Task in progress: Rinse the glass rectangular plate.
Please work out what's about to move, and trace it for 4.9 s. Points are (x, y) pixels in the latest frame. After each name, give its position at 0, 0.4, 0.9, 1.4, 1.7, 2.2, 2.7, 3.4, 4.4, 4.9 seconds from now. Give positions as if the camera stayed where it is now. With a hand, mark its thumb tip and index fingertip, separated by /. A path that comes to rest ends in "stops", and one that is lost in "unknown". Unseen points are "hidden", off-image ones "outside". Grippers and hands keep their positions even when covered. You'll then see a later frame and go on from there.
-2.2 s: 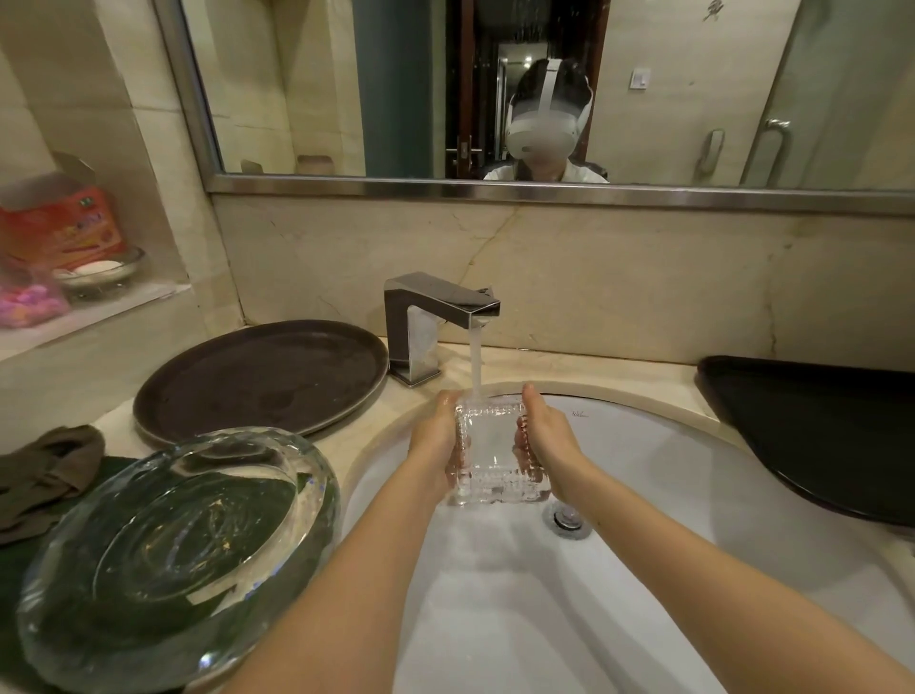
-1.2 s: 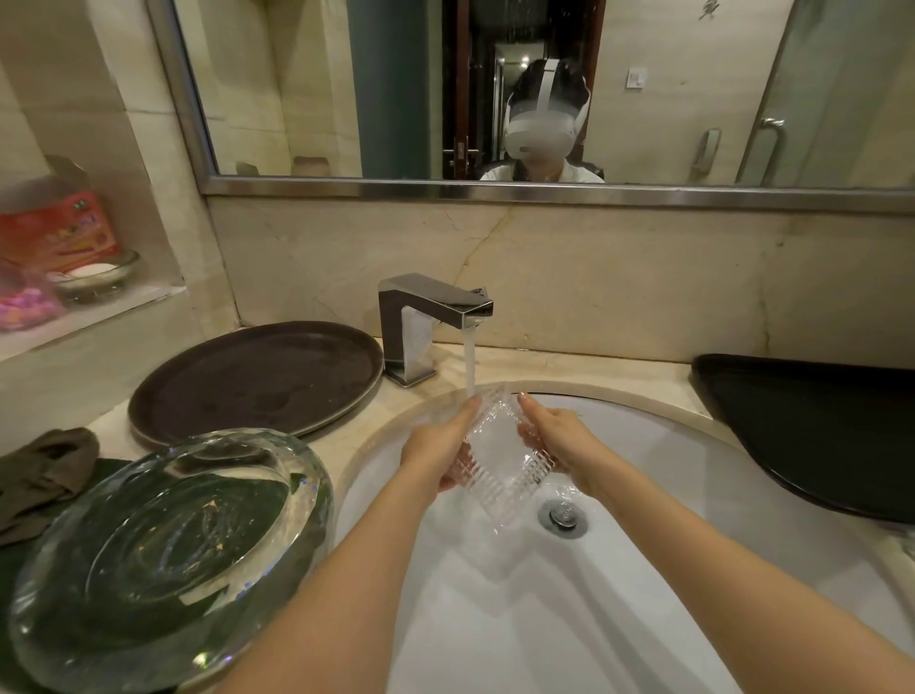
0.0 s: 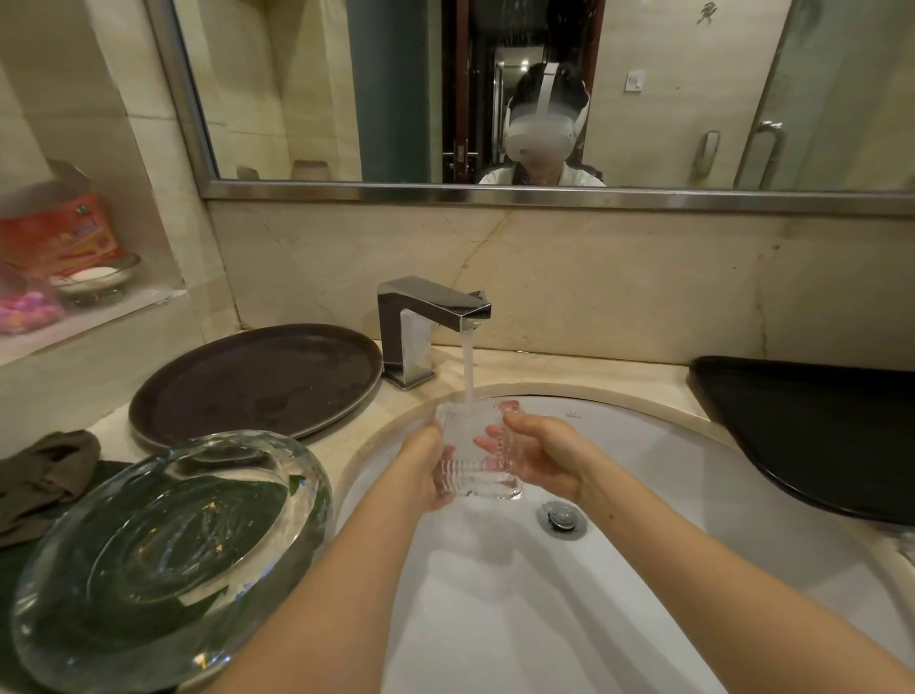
rectangular ribbed glass plate: (479, 449) (502, 450) (480, 430) (510, 428) (499, 425) (496, 426) (494, 436) (561, 443) (604, 513) (617, 493)
left hand: (441, 413)/(463, 450) (503, 403)/(484, 418) (469, 401)/(485, 419) (470, 406)/(483, 413) (462, 406)/(465, 409) (465, 445)/(475, 423) (459, 421)/(462, 397) (503, 412)/(547, 391) (553, 486)/(564, 437) (544, 458)/(548, 439)
right hand: (501, 421)/(488, 426) (493, 413)/(477, 423) (465, 454)/(445, 433) (458, 460)/(462, 407) (475, 464)/(461, 438) (454, 485)/(467, 409) (494, 509)/(528, 509) (530, 467)/(544, 454) (642, 491)/(629, 456) (657, 479)/(650, 456)

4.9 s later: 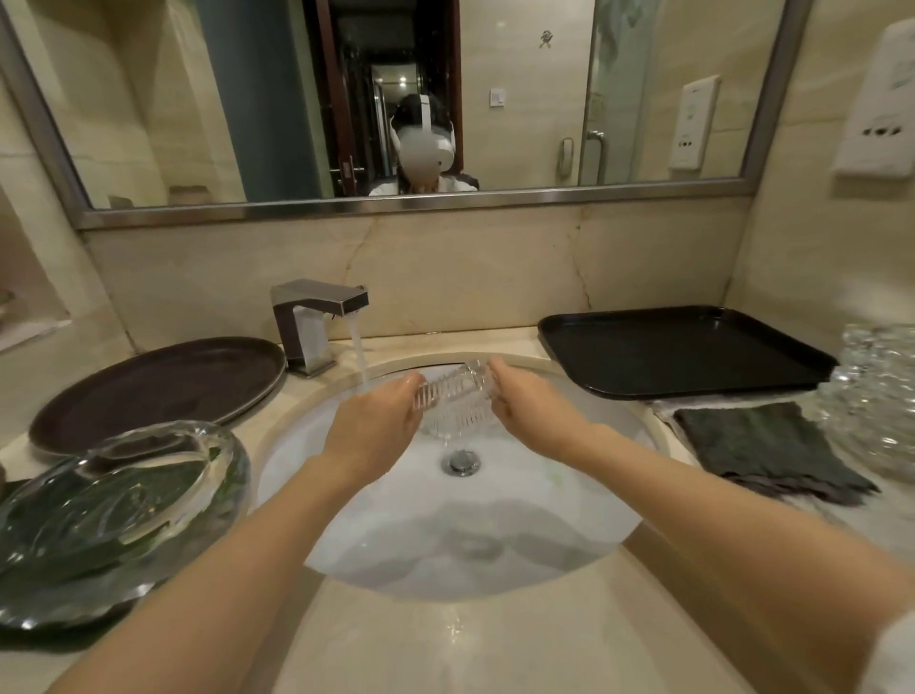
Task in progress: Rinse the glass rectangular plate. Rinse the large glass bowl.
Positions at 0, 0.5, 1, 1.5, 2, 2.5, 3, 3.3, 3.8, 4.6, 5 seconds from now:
rectangular ribbed glass plate: (456, 399) (514, 393) outside outside outside outside hidden hidden hidden hidden hidden
large round glass bowl: (114, 521) (114, 521) (114, 521) (114, 521) (114, 521) (114, 521) (114, 521) (114, 521) (134, 518) (397, 418) (404, 433)
left hand: (416, 397)/(418, 383) (472, 378)/(465, 378) (829, 388)/(825, 408) outside outside (701, 361)/(695, 350) (272, 397)/(264, 380) (116, 443)/(93, 423) (98, 468)/(66, 495) (366, 392)/(359, 395) (365, 387)/(364, 406)
right hand: (496, 395)/(491, 381) (544, 380)/(550, 369) outside outside outside (709, 350)/(689, 347) (310, 398)/(315, 402) (177, 443)/(236, 460) (210, 458)/(227, 469) (432, 394)/(440, 402) (435, 399)/(440, 405)

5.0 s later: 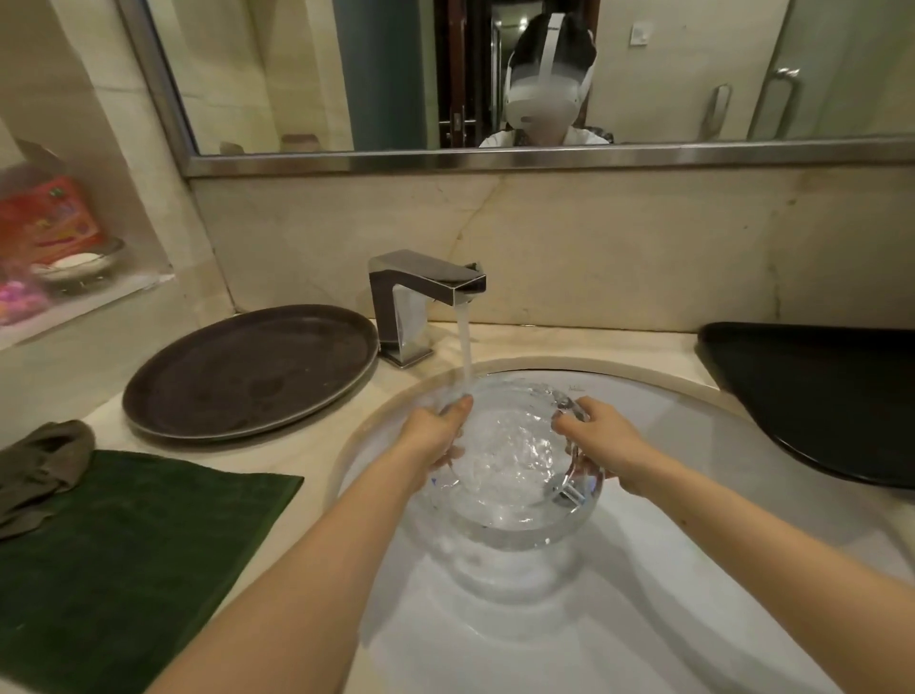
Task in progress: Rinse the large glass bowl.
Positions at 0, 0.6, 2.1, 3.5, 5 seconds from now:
large round glass bowl: (510, 459) (526, 459) (512, 469) (500, 466) (444, 461)
left hand: (466, 390)/(460, 409) (472, 400)/(478, 413) (493, 412)/(480, 378) (489, 395)/(516, 417) (429, 366)/(447, 397)
right hand: (553, 419)/(556, 426) (564, 410)/(565, 402) (527, 417)/(527, 366) (492, 430)/(509, 367) (475, 365)/(462, 375)

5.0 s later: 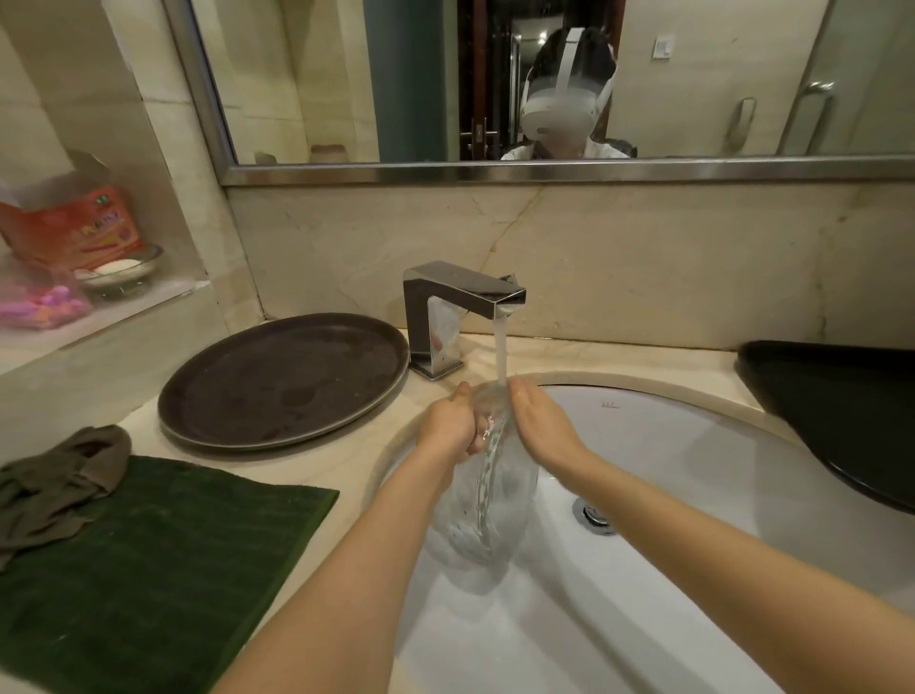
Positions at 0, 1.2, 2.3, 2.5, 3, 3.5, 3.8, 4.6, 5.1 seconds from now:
large round glass bowl: (483, 479) (478, 475) (535, 465) (544, 472) (560, 475) (552, 475) (557, 477) (539, 472) (535, 458)
left hand: (462, 379)/(481, 411) (502, 385)/(492, 391) (493, 382)/(469, 386) (504, 378)/(463, 403) (513, 400)/(523, 408) (512, 394)/(515, 460) (493, 407)/(512, 424) (514, 463)/(510, 468) (482, 447)/(473, 411)
right hand: (510, 379)/(494, 389) (528, 403)/(545, 398) (522, 432)/(559, 424) (533, 447)/(571, 436) (580, 475)/(588, 453) (569, 476)/(587, 450) (583, 482)/(597, 447) (600, 521)/(577, 483) (542, 560)/(537, 478)

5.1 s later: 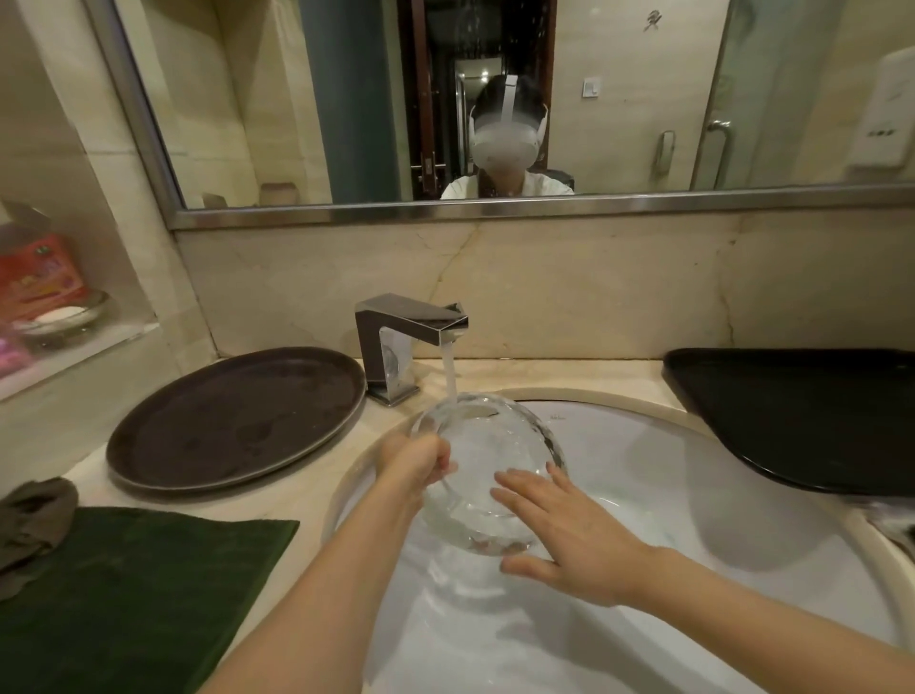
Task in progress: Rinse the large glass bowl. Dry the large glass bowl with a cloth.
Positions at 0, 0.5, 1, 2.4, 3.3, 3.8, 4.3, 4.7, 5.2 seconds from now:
large round glass bowl: (489, 472) (493, 480) (521, 476) (505, 459) (154, 599) (147, 620) (153, 617) stops
left hand: (440, 466)/(430, 433) (454, 467)/(454, 432) (493, 446)/(492, 400) (444, 475)/(440, 463) (78, 559)/(51, 602) (78, 582)/(8, 652) (334, 335)/(338, 338) (399, 367)/(378, 354) (417, 399)/(402, 372)
right hand: (497, 567)/(491, 491) (488, 512)/(505, 486) (553, 517)/(549, 501) (564, 450)/(562, 409) (248, 502)/(278, 492) (225, 522)/(258, 496) (427, 279)/(413, 283) (454, 303)/(446, 315) (467, 311)/(458, 311)

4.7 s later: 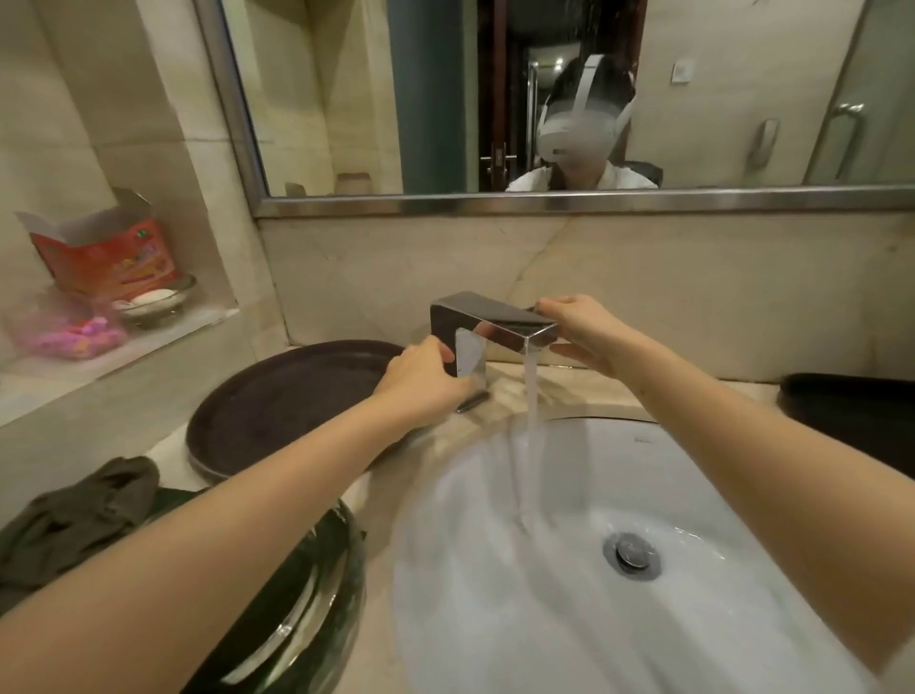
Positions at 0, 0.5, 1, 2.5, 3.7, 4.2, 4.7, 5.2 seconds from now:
large round glass bowl: (257, 608) (257, 608) (257, 608) (257, 608) (257, 608) (257, 608) (257, 608) (220, 617)
dark gray cloth: outside outside outside outside outside (664, 563) (447, 530) (379, 523)
left hand: (477, 374)/(453, 356) (497, 412)/(480, 380) (640, 544)/(622, 497) outside outside (671, 561)/(616, 490) (261, 519)/(224, 457) (185, 540)/(147, 544)
right hand: (537, 306)/(525, 318) (553, 316)/(541, 314) (688, 535)/(659, 513) outside outside (706, 550)/(682, 523) (387, 490)/(412, 458) (303, 516)/(331, 489)

